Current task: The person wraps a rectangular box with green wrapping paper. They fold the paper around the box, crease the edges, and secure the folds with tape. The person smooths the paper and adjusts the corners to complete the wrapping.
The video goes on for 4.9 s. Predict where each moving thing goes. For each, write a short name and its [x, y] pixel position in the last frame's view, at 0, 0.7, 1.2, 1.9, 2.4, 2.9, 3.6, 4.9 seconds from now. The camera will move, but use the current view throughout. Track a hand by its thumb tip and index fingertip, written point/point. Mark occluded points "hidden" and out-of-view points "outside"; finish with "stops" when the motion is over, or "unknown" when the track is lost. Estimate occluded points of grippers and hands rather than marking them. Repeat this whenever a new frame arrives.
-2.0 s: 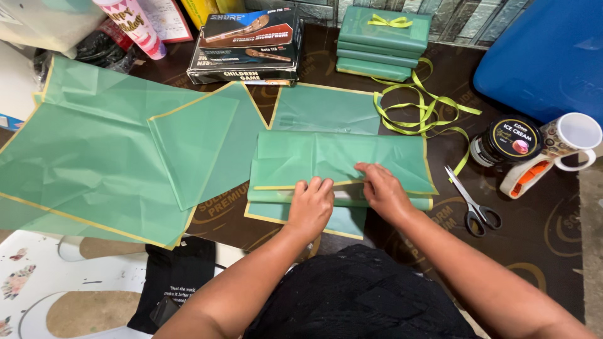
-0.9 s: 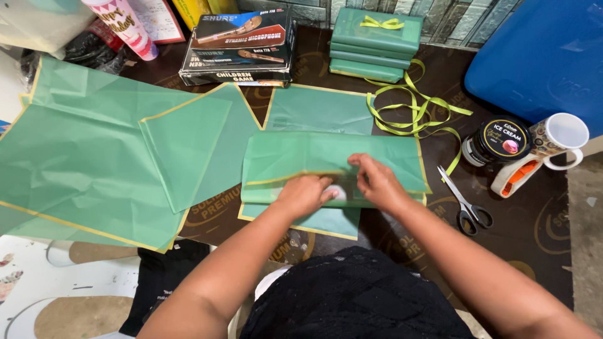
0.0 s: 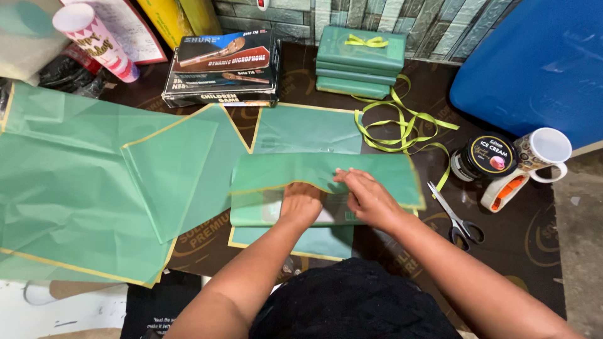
left hand: [320, 191]/[323, 186] [316, 227]/[312, 210] [305, 230]/[320, 212] [301, 226]/[312, 205] [304, 222]/[315, 210] [304, 221]/[315, 207] [298, 221]/[314, 206] [304, 226]/[314, 209]
right hand: [352, 193]/[337, 177] [348, 209]/[334, 189] [349, 210]/[335, 193] [339, 207]/[341, 199] [327, 211]/[332, 211] [323, 211]/[331, 211] [319, 220]/[332, 209] [322, 227]/[332, 190]

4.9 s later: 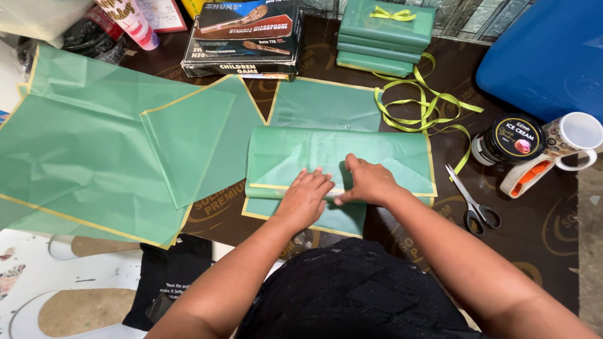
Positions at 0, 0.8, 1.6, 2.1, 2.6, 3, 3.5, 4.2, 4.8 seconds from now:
green wrapping paper with gold edge: [339, 162] [341, 167] [342, 167] [341, 183] [334, 176] [327, 170] [323, 169] [327, 153] [325, 157]
left hand: [321, 201]/[332, 184] [362, 166]/[368, 144] [346, 150]/[345, 131] [333, 158]/[333, 136] [322, 153]/[315, 134] [305, 158]/[290, 146] [306, 165]/[290, 152] [319, 159]/[291, 146] [325, 168]/[312, 125]
right hand: [339, 204]/[351, 168] [377, 193]/[375, 183] [375, 198]/[368, 207] [381, 188]/[387, 196] [370, 181]/[379, 179] [355, 179]/[358, 181] [352, 177]/[355, 173] [350, 165]/[368, 144] [357, 161]/[371, 135]

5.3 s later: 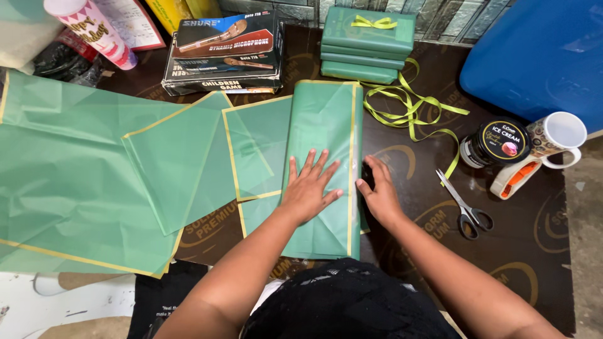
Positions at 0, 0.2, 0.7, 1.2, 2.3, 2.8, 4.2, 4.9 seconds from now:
left hand: [340, 193]/[336, 162] [339, 187]/[334, 167] [345, 157]/[346, 135] [355, 145]/[350, 132] [334, 169]/[329, 151] [332, 168]/[329, 150] [321, 180]/[312, 133] [321, 179]/[314, 130]
right hand: [358, 181]/[368, 157] [356, 180]/[359, 161] [354, 164]/[360, 140] [357, 166]/[361, 139] [340, 149]/[350, 152] [349, 161]/[353, 157] [357, 164]/[356, 160] [349, 160]/[357, 146]

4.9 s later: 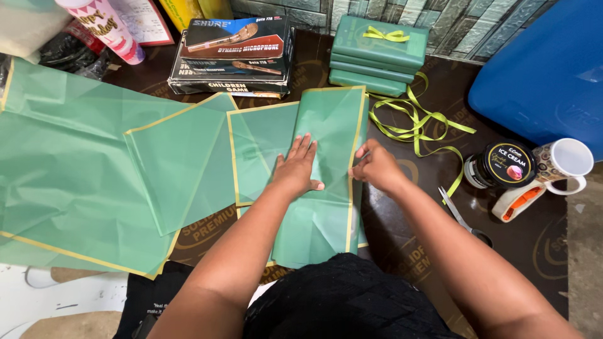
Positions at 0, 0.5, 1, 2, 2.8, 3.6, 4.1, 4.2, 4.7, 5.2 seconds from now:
green wrapping paper with gold edge: [323, 174] [324, 176] [323, 174] [328, 176] [319, 181] [319, 182] [293, 182] [292, 183] [289, 176] [288, 176]
rectangular printed box: hidden hidden hidden [346, 177] [323, 183] [325, 183] [319, 184] stops
left hand: [320, 190]/[316, 139] [313, 190]/[347, 160] [359, 185]/[338, 152] [327, 151]/[320, 151] [291, 149]/[284, 151] [306, 145]/[297, 145] [233, 150]/[222, 141] [226, 149]/[216, 134] [287, 170]/[279, 172] [293, 172]/[283, 172]
right hand: [350, 172]/[359, 158] [356, 181]/[360, 172] [376, 177]/[379, 169] [338, 210]/[341, 166] [330, 202]/[335, 164] [307, 199]/[311, 158] [311, 190]/[312, 154] [310, 191]/[312, 154] [324, 189]/[332, 154] [333, 187]/[341, 154]

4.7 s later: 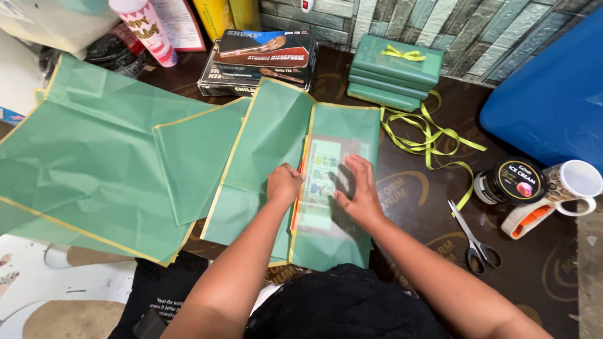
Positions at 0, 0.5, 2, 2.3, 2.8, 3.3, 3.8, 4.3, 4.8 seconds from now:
green wrapping paper with gold edge: [303, 179] [303, 178] [291, 178] [295, 176] [312, 182] [301, 180] [289, 183] [280, 195] [280, 202]
rectangular printed box: [332, 186] [333, 185] [327, 184] [327, 184] [326, 186] [329, 185] [321, 186] [312, 188] [313, 192]
left hand: [302, 175]/[294, 175] [307, 176]/[298, 175] [270, 167]/[264, 147] [244, 162]/[225, 149] [284, 148]/[271, 148] [247, 156]/[237, 154] [233, 176]/[224, 174] [220, 200]/[209, 197] [290, 201]/[281, 207]
right hand: [337, 192]/[347, 159] [346, 191]/[356, 159] [303, 200]/[299, 160] [305, 199]/[300, 159] [305, 199]/[304, 153] [299, 193]/[297, 143] [293, 197]/[285, 154] [281, 201]/[271, 162] [282, 199]/[272, 162]

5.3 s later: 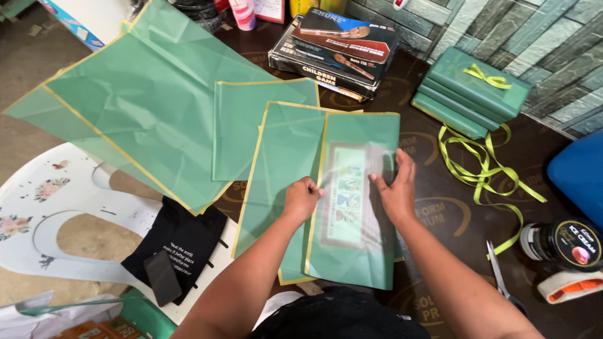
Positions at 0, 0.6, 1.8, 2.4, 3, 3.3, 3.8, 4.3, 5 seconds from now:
left hand: [322, 191]/[314, 193] [315, 188]/[309, 187] [262, 182]/[241, 173] [266, 186]/[241, 178] [268, 186]/[252, 167] [286, 182]/[283, 155] [282, 168]/[267, 128] [266, 185]/[240, 175] [270, 181]/[255, 177]
right hand: [374, 176]/[399, 150] [371, 179]/[396, 153] [334, 197]/[343, 165] [331, 198]/[341, 165] [329, 200]/[331, 169] [328, 202]/[331, 161] [332, 194]/[346, 155] [341, 201]/[349, 164] [312, 205]/[298, 180]

